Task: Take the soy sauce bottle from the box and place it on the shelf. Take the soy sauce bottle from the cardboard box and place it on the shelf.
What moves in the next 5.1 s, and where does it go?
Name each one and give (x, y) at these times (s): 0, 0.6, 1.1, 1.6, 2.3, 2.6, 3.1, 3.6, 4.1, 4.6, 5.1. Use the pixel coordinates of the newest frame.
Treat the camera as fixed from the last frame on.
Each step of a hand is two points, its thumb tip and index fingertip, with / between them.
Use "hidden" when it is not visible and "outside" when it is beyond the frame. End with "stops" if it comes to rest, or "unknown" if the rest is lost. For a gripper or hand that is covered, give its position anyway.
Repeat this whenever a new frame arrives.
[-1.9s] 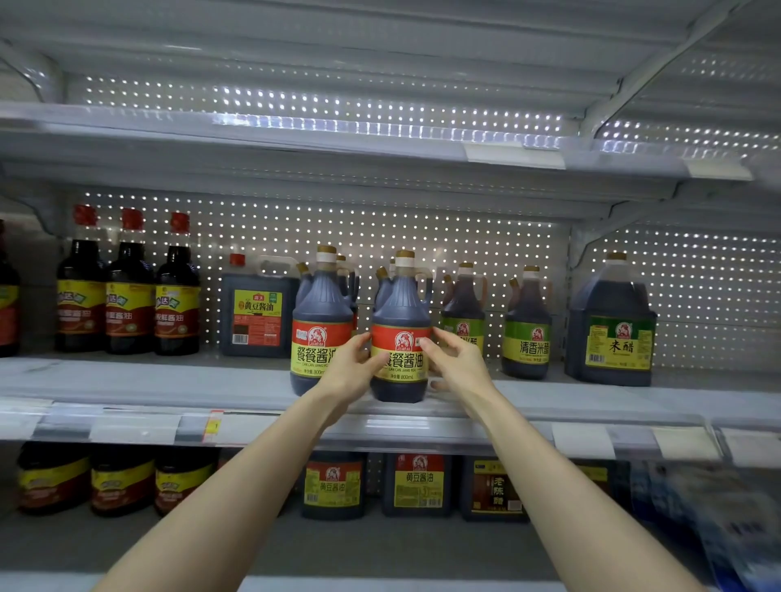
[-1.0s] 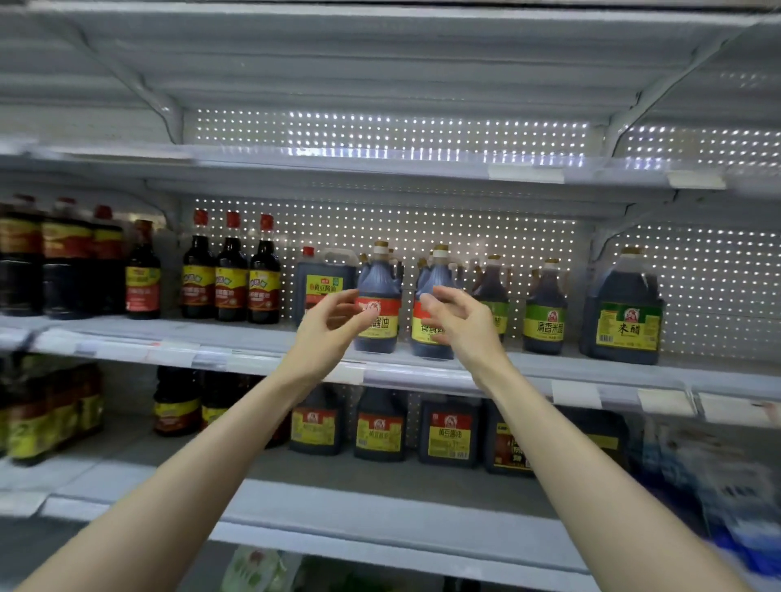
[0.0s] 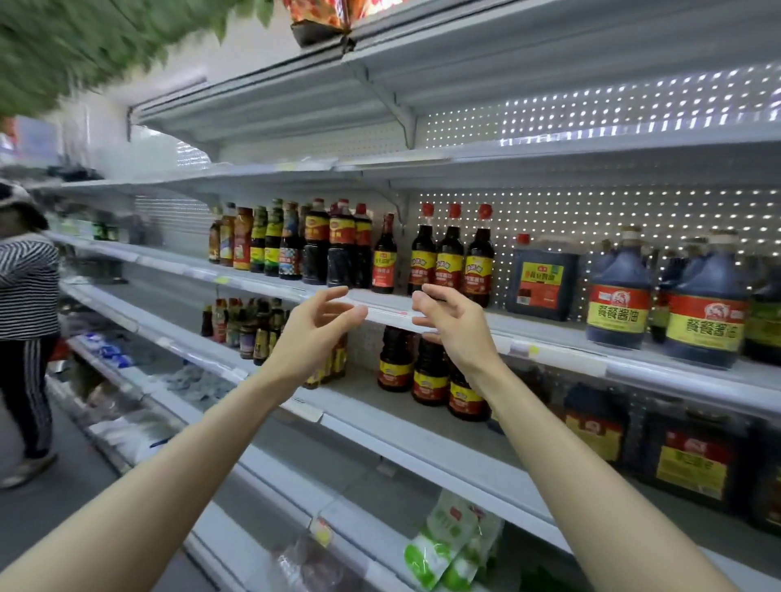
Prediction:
dark soy sauce bottle with red cap and yellow-red label: hidden hidden hidden outside outside outside outside (301, 538) (296, 358) (284, 290) (327, 267)
left hand: (363, 304)/(352, 281) (278, 317)/(282, 305) (306, 393)/(310, 385) (306, 528)/(310, 523) outside outside outside (312, 544)/(320, 529) (324, 386)/(343, 355) (313, 307)/(332, 284) (356, 281)/(363, 259)
right hand: (416, 291)/(418, 282) (315, 306)/(323, 304) (336, 386)/(342, 387) (330, 537)/(333, 538) outside outside outside (330, 526)/(336, 522) (329, 313)/(334, 318) (302, 238)/(318, 243) (334, 234)/(343, 236)

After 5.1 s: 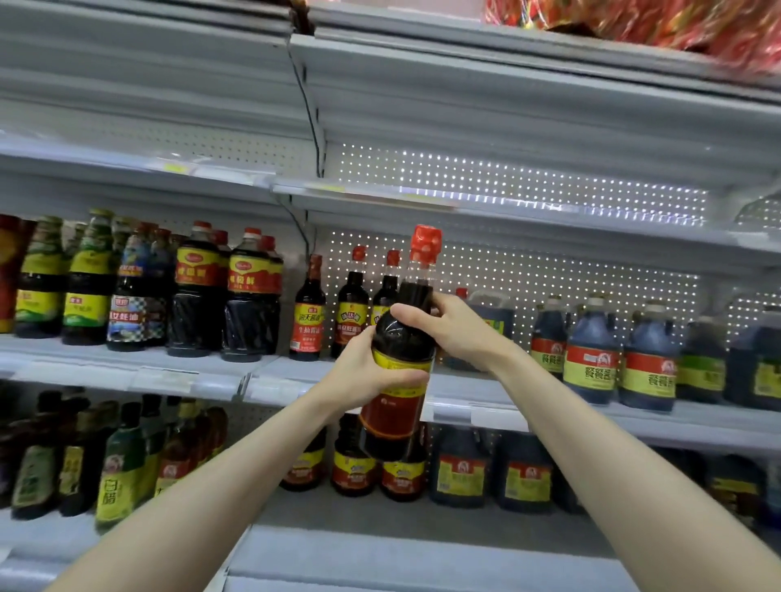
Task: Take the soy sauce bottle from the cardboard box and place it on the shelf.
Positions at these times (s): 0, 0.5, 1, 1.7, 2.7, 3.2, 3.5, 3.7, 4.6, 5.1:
dark soy sauce bottle with red cap and yellow-red label: (400, 360) (416, 311) (354, 301) (342, 311) stops
left hand: (423, 374)/(407, 334) (426, 344)/(411, 305) (366, 329)/(347, 299) (352, 326)/(348, 312) (349, 327)/(340, 312) (352, 327)/(338, 308) (345, 319)/(338, 311) (343, 316)/(342, 310) (343, 321)/(335, 307) (341, 326)/(333, 308)
right hand: (393, 302)/(391, 303) (407, 264)/(410, 266) (347, 264)/(353, 267) (344, 270)/(351, 286) (358, 300)/(359, 307) (362, 297)/(358, 309) (363, 301)/(359, 308) (366, 302)/(364, 308) (360, 307)/(359, 314) (355, 317)/(363, 313)

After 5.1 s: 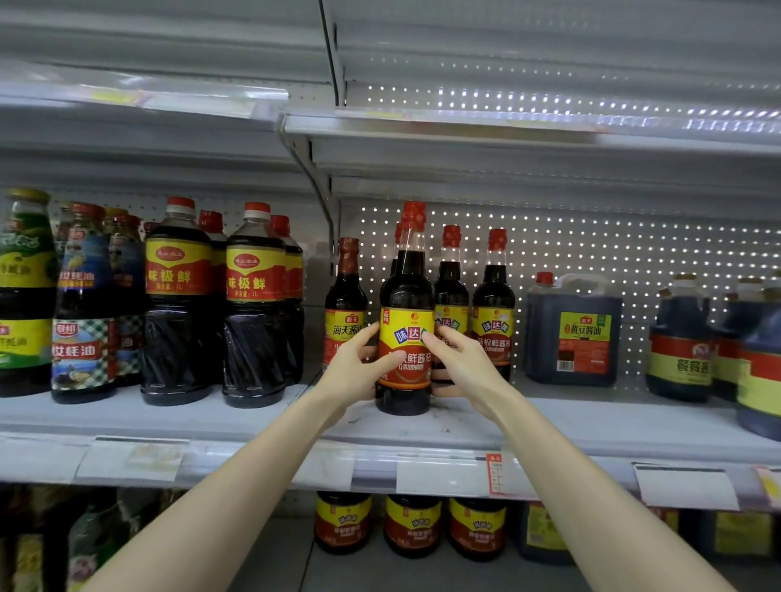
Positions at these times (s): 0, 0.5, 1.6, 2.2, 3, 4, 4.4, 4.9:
left hand: (404, 348)/(384, 318) (401, 353)/(382, 321) (401, 348)/(379, 319) (398, 348)/(379, 319) (400, 337)/(387, 320) outside outside outside
right hand: (422, 332)/(427, 322) (421, 335)/(424, 325) (416, 329)/(428, 322) (416, 328)/(427, 320) (444, 319)/(449, 314) outside outside outside

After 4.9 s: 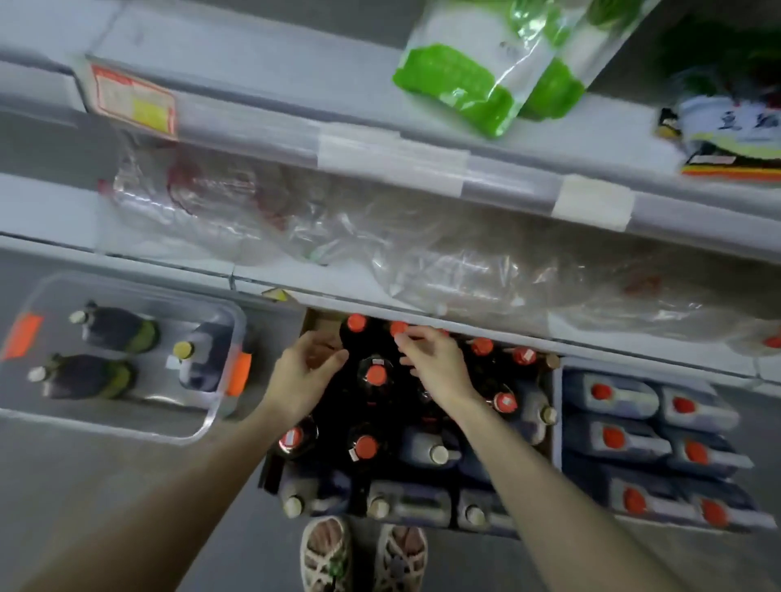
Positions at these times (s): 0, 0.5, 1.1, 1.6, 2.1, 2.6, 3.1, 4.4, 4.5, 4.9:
dark soy sauce bottle with red cap and yellow-red label: (356, 337) (351, 337) (340, 317) hidden hidden hidden hidden hidden hidden hidden
left hand: (348, 350)/(340, 339) (322, 337)/(316, 327) (316, 324)/(307, 306) unknown
right hand: (393, 334)/(396, 333) (348, 333)/(355, 320) (345, 296)/(354, 283) unknown

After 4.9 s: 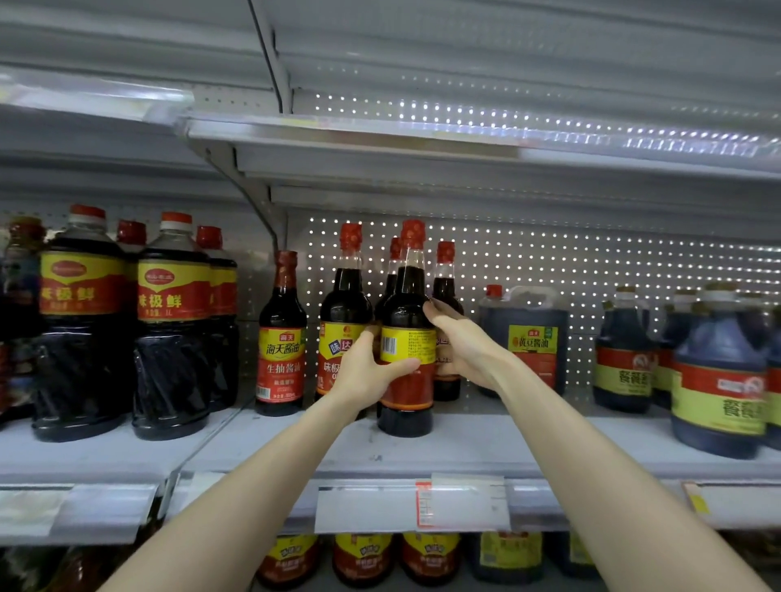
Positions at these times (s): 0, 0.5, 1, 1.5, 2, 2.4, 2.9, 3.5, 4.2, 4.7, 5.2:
left hand: (418, 355)/(392, 333) (425, 365)/(388, 335) (419, 366)/(380, 339) (425, 369)/(388, 344) (413, 370)/(390, 344) (416, 375)/(389, 344) (420, 372)/(391, 348) (411, 373)/(386, 349) (402, 360)/(384, 338) (401, 352)/(394, 341) (398, 351)/(390, 341)
right hand: (421, 304)/(424, 298) (424, 316)/(418, 328) (422, 327)/(418, 330) (430, 322)/(427, 328) (434, 326)/(436, 329) (432, 327)/(434, 336) (427, 328)/(425, 337) (425, 333)/(425, 337) (433, 333)/(430, 337) (431, 327)/(425, 335) (430, 325)/(424, 333)

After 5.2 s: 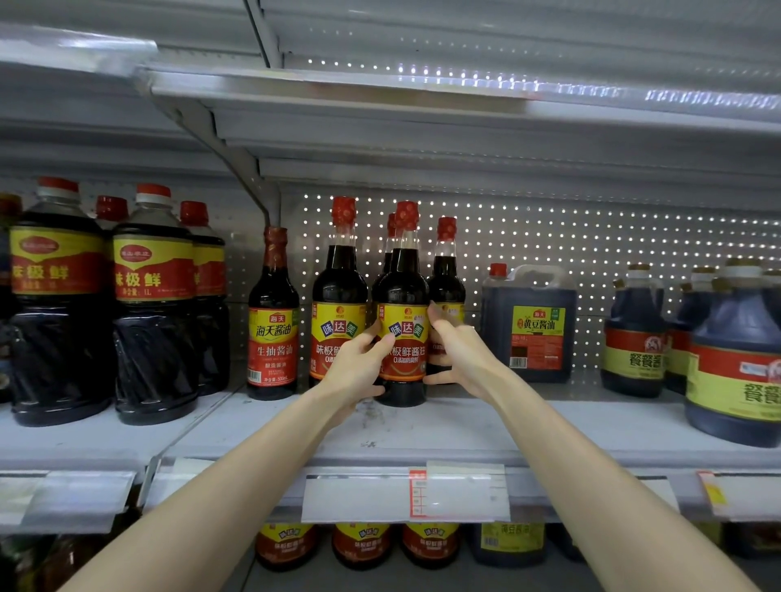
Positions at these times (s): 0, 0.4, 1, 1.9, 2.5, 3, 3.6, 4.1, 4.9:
dark soy sauce bottle with red cap and yellow-red label: (402, 320) (400, 318) (396, 316) (534, 358) hidden hidden hidden hidden hidden
left hand: (393, 332)/(385, 323) (391, 331)/(385, 325) (389, 325)/(382, 313) outside/(624, 540) outside outside outside outside outside
right hand: (427, 305)/(422, 313) (425, 307)/(418, 316) (428, 306)/(426, 311) (742, 526)/(696, 489) outside outside outside outside outside

